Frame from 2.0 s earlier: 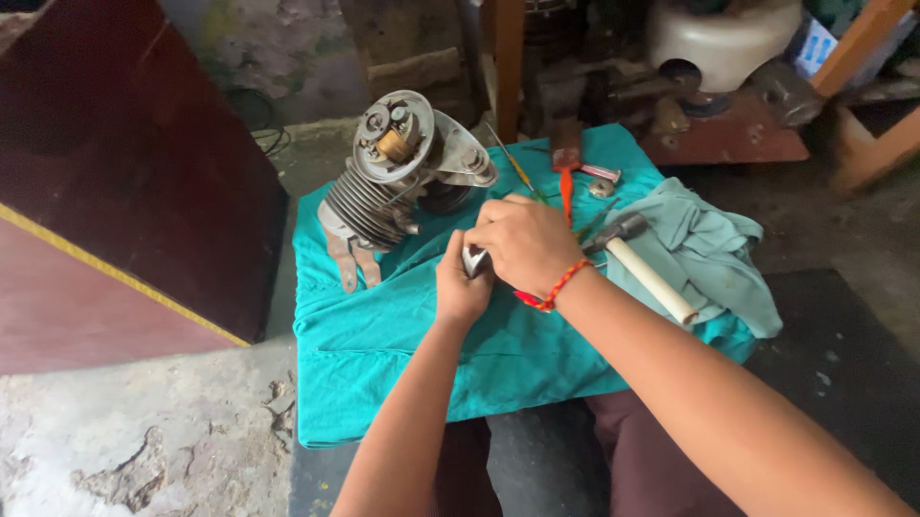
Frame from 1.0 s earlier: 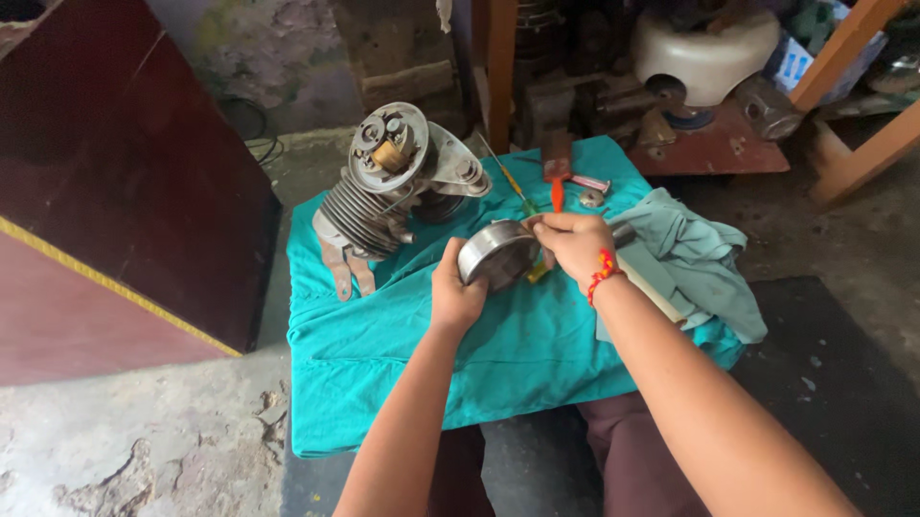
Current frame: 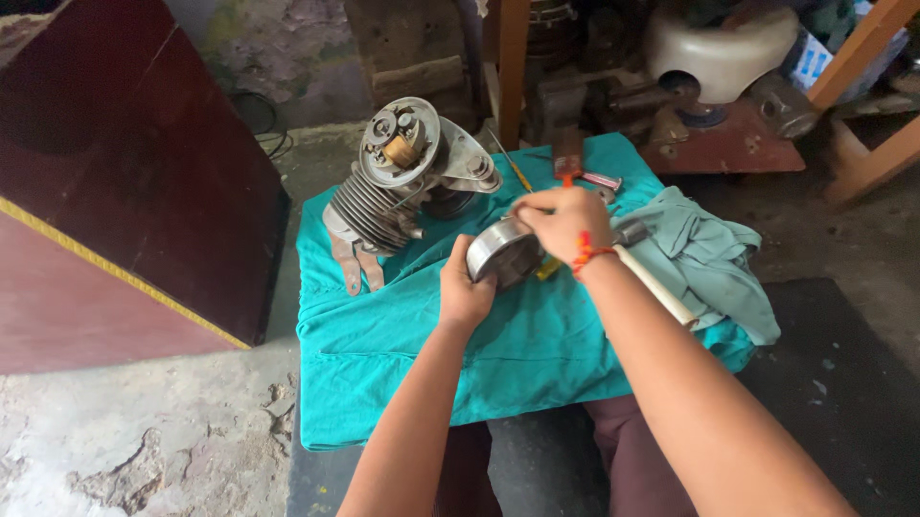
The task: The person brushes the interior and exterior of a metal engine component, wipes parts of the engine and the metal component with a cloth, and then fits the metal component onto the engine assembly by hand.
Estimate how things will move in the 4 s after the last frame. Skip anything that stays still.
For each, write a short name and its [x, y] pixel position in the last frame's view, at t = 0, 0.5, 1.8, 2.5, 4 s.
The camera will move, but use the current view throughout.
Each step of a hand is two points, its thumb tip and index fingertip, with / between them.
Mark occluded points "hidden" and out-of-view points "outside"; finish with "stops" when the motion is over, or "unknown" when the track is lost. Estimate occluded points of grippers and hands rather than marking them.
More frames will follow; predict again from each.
small brown sandpaper piece: [517, 215] hidden [565, 245] [566, 248] [556, 217]
left hand: [490, 273]/[484, 251] [497, 269]/[489, 247] [552, 215]/[490, 192] [496, 244]/[498, 213] [492, 270]/[484, 241]
right hand: [522, 213]/[517, 209] [504, 222]/[497, 222] [561, 245]/[557, 245] [582, 229]/[585, 230] [545, 204]/[539, 197]

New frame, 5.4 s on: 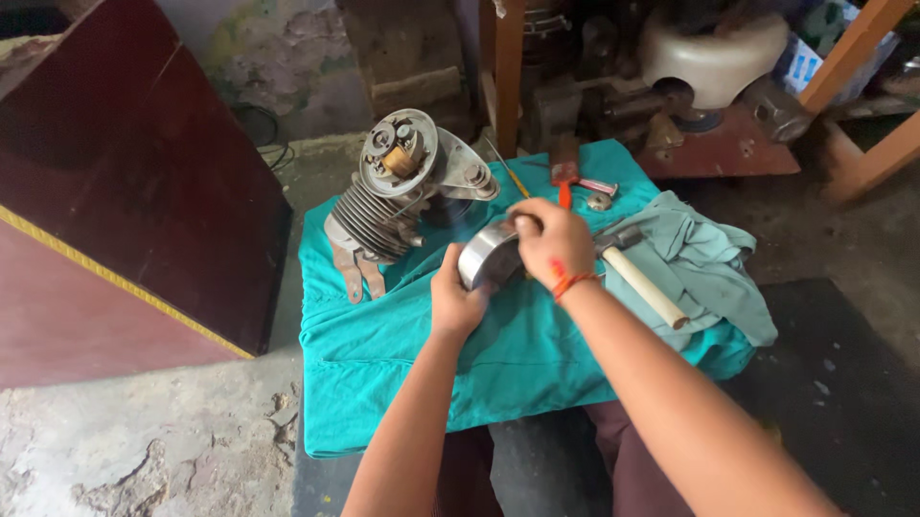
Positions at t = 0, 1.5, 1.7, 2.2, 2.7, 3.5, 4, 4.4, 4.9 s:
orange-handled paintbrush: [565, 169] [584, 179] [588, 171] [517, 215] [562, 177] [544, 241] [509, 274] [596, 257] [580, 251]
small brown sandpaper piece: [517, 220] [564, 276] stops
left hand: [492, 282]/[480, 251] [496, 282]/[481, 245] [506, 296]/[482, 233] [520, 301]/[485, 230] [508, 292]/[484, 239] [473, 260]/[471, 241] [467, 255]/[467, 243] [475, 273]/[457, 250] [468, 264]/[451, 256]
right hand: [519, 218]/[512, 214] [597, 141]/[601, 134] [570, 175]/[580, 168] [495, 227]/[503, 209] [537, 183]/[547, 178] [510, 245]/[512, 241] [496, 277]/[489, 282] [588, 245]/[601, 239] [564, 246]/[589, 243]

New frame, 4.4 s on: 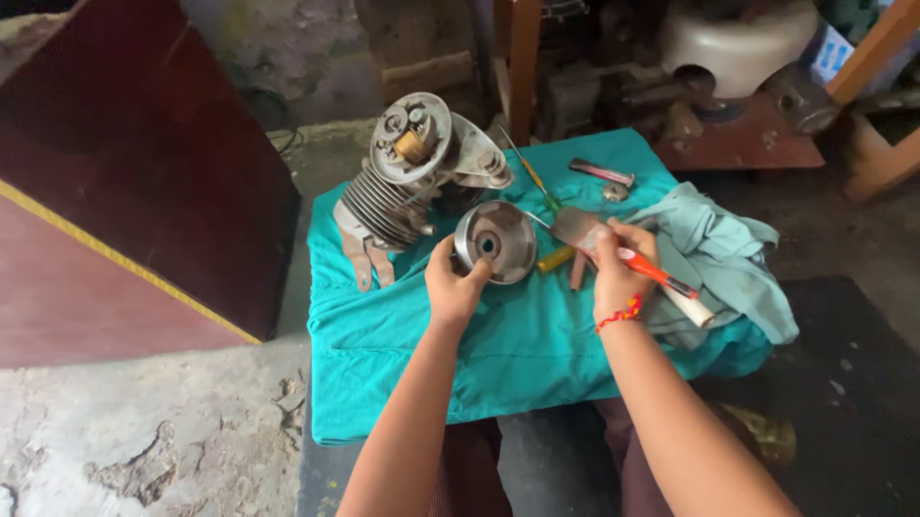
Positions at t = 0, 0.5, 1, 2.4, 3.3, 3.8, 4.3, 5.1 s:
round metal flywheel: [496, 243] [493, 240] [498, 214] [519, 254] [510, 254] [510, 254] [503, 258] [503, 258]
orange-handled paintbrush: [611, 248] [594, 242] [583, 232] [580, 235] [587, 235] [589, 238] [586, 245] [532, 212]
left hand: [485, 261]/[467, 237] [478, 252]/[460, 243] [504, 223]/[480, 211] [520, 302]/[496, 212] [523, 301]/[505, 240] [521, 300]/[529, 260] [524, 296]/[467, 225] [524, 296]/[464, 224]
right hand: [603, 237]/[617, 231] [578, 237]/[604, 234] [589, 240]/[594, 222] [589, 242]/[590, 233] [609, 235]/[609, 229] [621, 233]/[618, 231] [632, 234]/[625, 234] [525, 206]/[533, 201]

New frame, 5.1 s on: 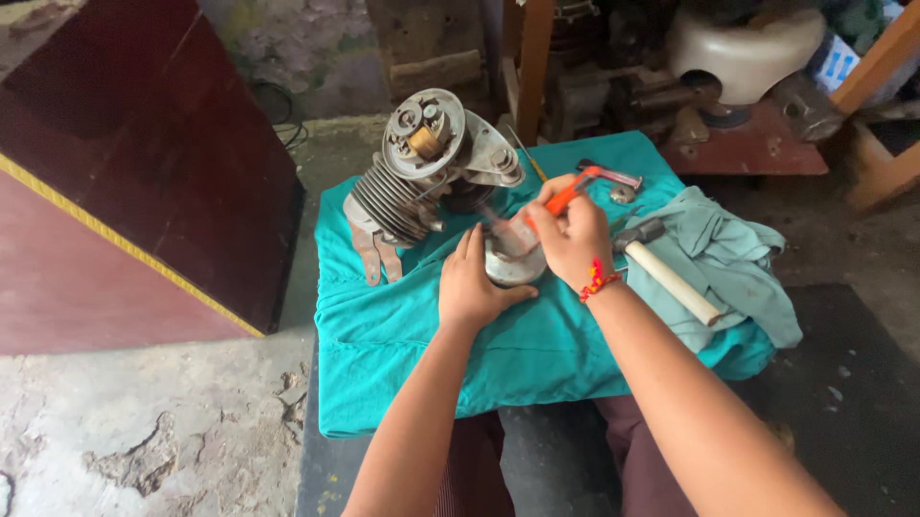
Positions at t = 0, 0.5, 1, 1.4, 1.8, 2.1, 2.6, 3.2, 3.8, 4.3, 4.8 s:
orange-handled paintbrush: [543, 213] [523, 203] [505, 203] [537, 204] [578, 231] [582, 240] [576, 243] [566, 240] [555, 251] [510, 230] [488, 229]
left hand: [533, 296]/[474, 224] [533, 297]/[473, 222] [533, 296]/[470, 221] [535, 296]/[472, 223] [533, 297]/[492, 229] [530, 300]/[488, 227] [534, 299]/[502, 234] [534, 295]/[491, 228] [535, 278]/[518, 217] [510, 243]/[498, 216] [506, 237]/[508, 220]
right hand: [537, 206]/[544, 202] [511, 200]/[517, 194] [490, 217]/[496, 207] [525, 197]/[533, 192] [580, 240]/[604, 232] [585, 235]/[611, 223] [581, 246]/[602, 235] [565, 250]/[583, 237] [543, 260]/[558, 242] [524, 279]/[541, 224] [502, 296]/[537, 225]

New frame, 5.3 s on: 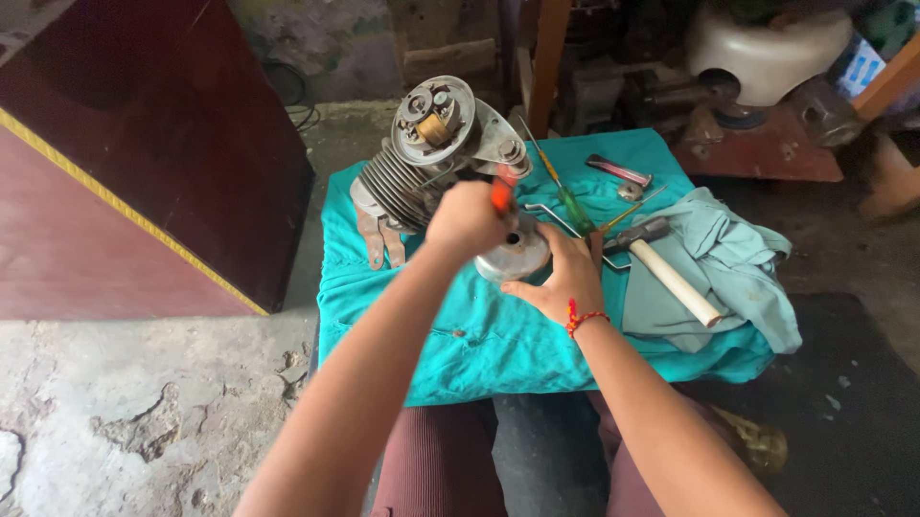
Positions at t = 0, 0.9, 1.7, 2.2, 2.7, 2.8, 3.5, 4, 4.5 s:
round metal flywheel: [515, 253] [522, 256] [520, 256] [514, 246] [513, 250] [512, 248] [515, 249] [478, 244] [478, 244]
orange-handled paintbrush: [500, 197] [513, 194] [540, 186] [487, 227] [484, 231] [476, 223] [481, 239] [487, 239] [474, 238]
left hand: [508, 226]/[500, 214] [519, 224]/[518, 211] [511, 225]/[505, 216] [472, 257]/[435, 229] [476, 247]/[457, 232] [469, 239]/[451, 226] [486, 254]/[462, 247] [486, 258]/[463, 243] [491, 260]/[465, 243]
right hand: [503, 286]/[534, 224] [504, 288]/[525, 232] [504, 288]/[530, 228] [505, 290]/[530, 230] [503, 290]/[532, 228] [503, 289]/[531, 228] [506, 285]/[532, 232] [541, 256]/[547, 235] [677, 269]/[714, 214]

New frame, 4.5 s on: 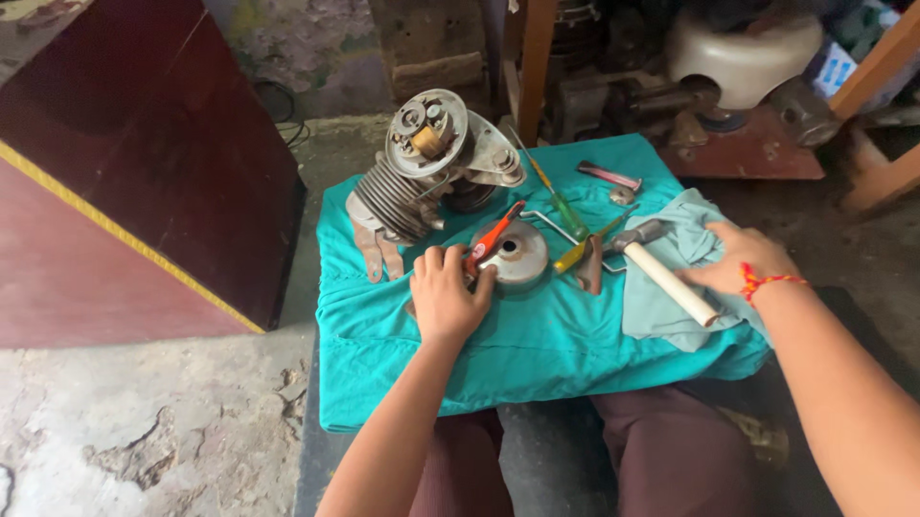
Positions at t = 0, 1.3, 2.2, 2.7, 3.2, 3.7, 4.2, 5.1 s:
orange-handled paintbrush: [480, 250] [468, 258] [497, 301] stops
grey-green wiping cloth: [697, 270] [445, 126] [477, 147] [547, 218] [490, 178] [469, 162] [549, 172] [529, 122]
finned metal engine assembly: [424, 175] [424, 175] [424, 175] [465, 188] [441, 203] [454, 198] [466, 193] [476, 193]
left hand: [492, 270]/[466, 254] [484, 273]/[461, 254] [432, 220]/[406, 193] [455, 194]/[410, 140] [454, 229]/[436, 158] [433, 189]/[420, 169] [454, 235]/[412, 139] [454, 237]/[413, 144]
right hand: [675, 274]/[709, 219] [398, 11]/outside [508, 209]/[499, 197] [621, 241]/[574, 195] [458, 157]/[450, 99] [517, 248]/[511, 234] [490, 122]/[495, 53] [499, 90]/[531, 35]

